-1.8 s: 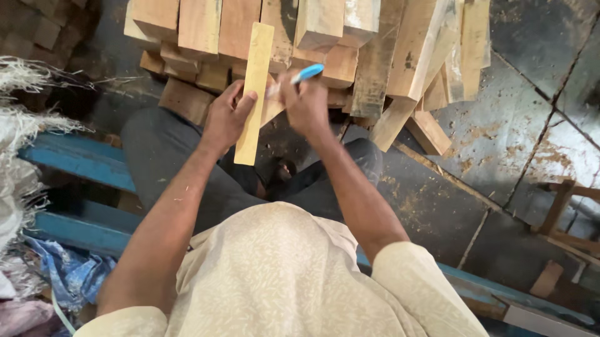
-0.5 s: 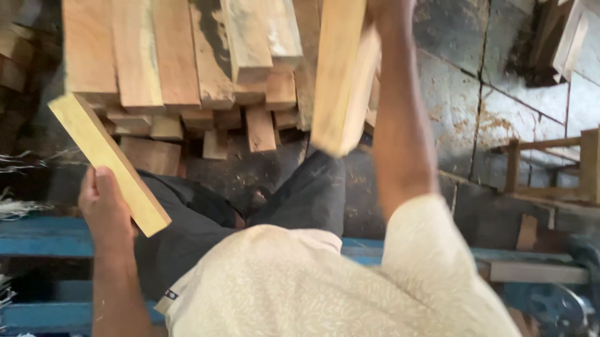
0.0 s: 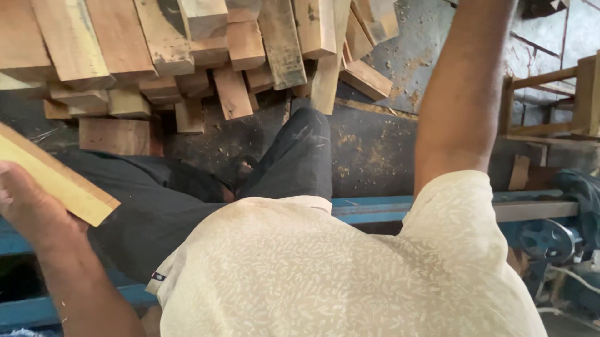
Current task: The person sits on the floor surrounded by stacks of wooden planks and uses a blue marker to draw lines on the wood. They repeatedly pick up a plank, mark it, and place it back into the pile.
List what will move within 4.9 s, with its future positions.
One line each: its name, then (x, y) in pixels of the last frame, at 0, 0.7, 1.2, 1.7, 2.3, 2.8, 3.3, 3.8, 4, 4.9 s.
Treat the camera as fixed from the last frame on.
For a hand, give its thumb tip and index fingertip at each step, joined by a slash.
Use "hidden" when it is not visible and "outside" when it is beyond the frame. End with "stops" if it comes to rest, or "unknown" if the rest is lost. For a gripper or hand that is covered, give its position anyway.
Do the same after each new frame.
yellow wooden straightedge: (42, 174) (49, 166) (44, 165) (25, 157) (113, 123) (139, 107) (144, 104) (147, 99) (146, 94) (152, 97)
blue and white marker pen: hidden (121, 52) (50, 82) (132, 90) (210, 98) (212, 94) (211, 97) (227, 87) (249, 71) (201, 75)
square wooden block: hidden (47, 10) outside (153, 65) (161, 106) (163, 104) (167, 106) (165, 102) stops
left hand: (14, 174)/(20, 157) (32, 171)/(54, 160) (24, 169)/(47, 156) (12, 165)/(37, 153) (103, 131)/(111, 114) (132, 109)/(143, 102) (140, 104)/(146, 94) (147, 102)/(152, 94) (148, 100)/(146, 88) (151, 97)/(151, 86)

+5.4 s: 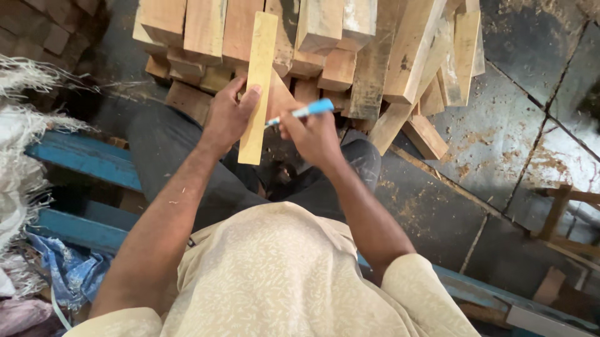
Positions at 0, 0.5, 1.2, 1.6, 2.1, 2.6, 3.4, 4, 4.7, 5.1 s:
yellow wooden straightedge: (258, 88) (192, 89) (243, 94) (255, 97) (255, 94) (256, 91) (256, 89) (135, 102) (134, 69) (194, 84)
blue and white marker pen: (299, 113) (285, 74) (293, 105) (292, 113) (330, 95) (302, 81) (296, 133) (233, 104) (316, 93) (276, 111)
square wooden block: (275, 98) (256, 89) (268, 93) (272, 101) (274, 101) (274, 101) (274, 101) (276, 98) (278, 64) (259, 87)
left hand: (258, 90)/(258, 81) (189, 90)/(202, 91) (238, 94)/(247, 91) (254, 94)/(259, 88) (255, 92)/(259, 89) (256, 91)/(260, 89) (256, 90)/(260, 88) (124, 98)/(141, 95) (120, 72)/(144, 69) (185, 83)/(196, 72)
right hand: (284, 116)/(283, 123) (283, 115)/(276, 57) (255, 119)/(293, 91) (256, 123)/(295, 98) (316, 90)/(313, 78) (288, 76)/(285, 70) (278, 135)/(277, 136) (253, 119)/(249, 110) (276, 124)/(310, 79) (241, 117)/(276, 96)

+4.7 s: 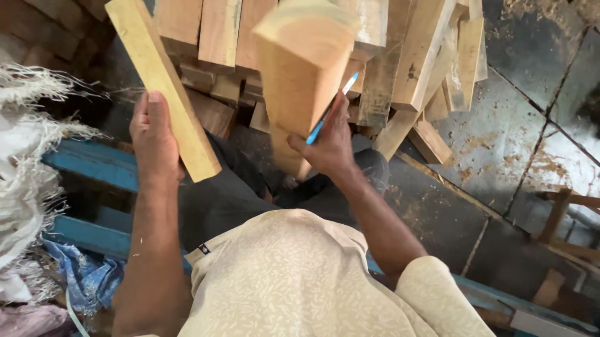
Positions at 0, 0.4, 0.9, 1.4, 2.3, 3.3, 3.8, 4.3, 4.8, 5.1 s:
yellow wooden straightedge: (164, 89) (218, 101) (269, 97) (267, 101) (273, 97) (221, 94) (238, 103) (261, 107) stops
blue and white marker pen: (332, 108) (287, 122) (288, 130) (307, 127) (319, 92) (307, 90) (292, 115) (292, 122) (315, 95) (306, 93)
square wooden block: (302, 84) (276, 101) (286, 108) (292, 106) (292, 106) (292, 106) (272, 104) (276, 112) stops
left hand: (153, 93)/(172, 89) (211, 101)/(220, 90) (267, 97)/(272, 96) (269, 99)/(270, 93) (273, 97)/(271, 87) (220, 91)/(225, 86) (232, 105)/(239, 96) (261, 105)/(263, 101) stops
right hand: (293, 138)/(326, 95) (254, 129)/(288, 108) (265, 143)/(290, 121) (302, 124)/(303, 115) (307, 87)/(301, 81) (301, 126)/(295, 77) (257, 132)/(291, 102) (259, 141)/(290, 108) (303, 90)/(298, 81) (293, 89)/(290, 82)

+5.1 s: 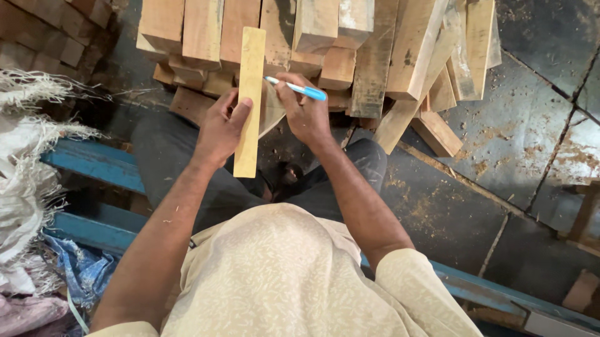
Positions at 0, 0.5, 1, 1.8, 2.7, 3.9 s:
yellow wooden straightedge: (249, 102) (250, 101) (183, 119) (160, 133) (117, 128) (246, 107)
blue and white marker pen: (296, 88) (280, 184) (288, 124) (278, 15) hidden (296, 105)
square wooden block: (266, 108) (266, 108) (268, 108) (412, 50) stops
square wooden block: hidden hidden outside outside (244, 59) (265, 113)
left hand: (250, 101)/(253, 94) (249, 102)/(251, 97) (179, 118)/(188, 119) (145, 130)/(161, 128) (106, 131)/(130, 125) (244, 106)/(250, 101)
right hand: (282, 85)/(280, 78) (271, 176)/(270, 174) (259, 139)/(286, 108) (293, 6)/outside (249, 45)/outside (254, 138)/(283, 105)

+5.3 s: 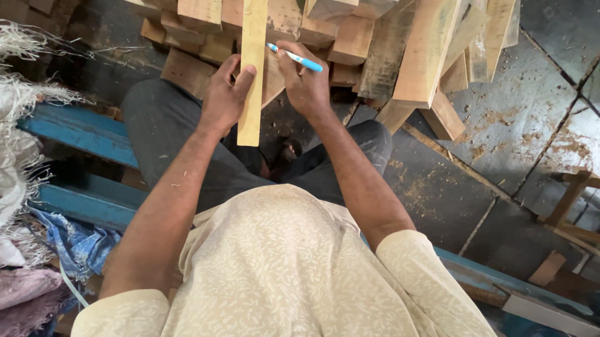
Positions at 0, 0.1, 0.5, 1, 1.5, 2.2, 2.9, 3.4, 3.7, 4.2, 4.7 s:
yellow wooden straightedge: (252, 66) (253, 65) (242, 70) (180, 88) (223, 83) (248, 61) (264, 58) (269, 59) (269, 54) (267, 55) (225, 45)
blue and white marker pen: (295, 57) (296, 65) (318, 111) (273, 51) (310, 79) (297, 83) (303, 87) (321, 60) (318, 54) (307, 66) (308, 104)
square wooden block: (268, 80) (268, 80) (268, 80) (255, 73) (281, 76) (278, 67) (281, 72) stops
left hand: (252, 67)/(249, 59) (253, 68)/(250, 60) (236, 67)/(240, 60) (173, 84)/(184, 77) (215, 76)/(227, 68) (244, 59)/(253, 61) (264, 57)/(266, 53) (269, 56)/(272, 52) (267, 55)/(268, 50) (268, 55)/(266, 48) (221, 44)/(230, 41)
right hand: (280, 54)/(279, 45) (278, 66)/(279, 60) (293, 115)/(296, 101) (266, 95)/(266, 38) (269, 96)/(315, 61) (259, 93)/(303, 72) (278, 100)/(303, 73) (312, 50)/(307, 41) (306, 47)/(302, 37) (291, 64)/(290, 58) (279, 112)/(312, 85)

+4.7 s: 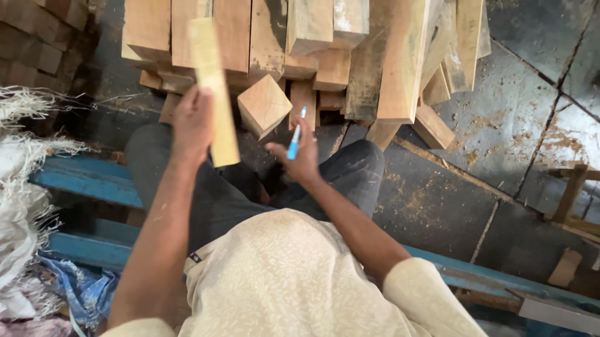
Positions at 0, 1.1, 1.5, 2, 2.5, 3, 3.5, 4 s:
yellow wooden straightedge: (214, 92) (120, 145) (188, 129) (221, 103) (230, 103) (233, 103) stops
blue and white marker pen: (296, 134) hidden hidden hidden (303, 127) (279, 88) (273, 89) (272, 99)
square wooden block: (263, 106) (261, 138) (249, 131) (248, 107) stops
left hand: (209, 91)/(218, 87) (86, 165)/(143, 147) (171, 134)/(195, 128) (215, 101)/(226, 98) (228, 102)/(230, 97) (229, 100)/(232, 95) (231, 99)/(233, 96) (232, 100)/(229, 93)
right hand: (270, 144)/(299, 116) (286, 101)/(252, 102) (263, 107)/(240, 111) (261, 99)/(242, 100) (288, 116)/(285, 117) (267, 84)/(263, 77) (258, 87)/(258, 79) (257, 97)/(255, 90)

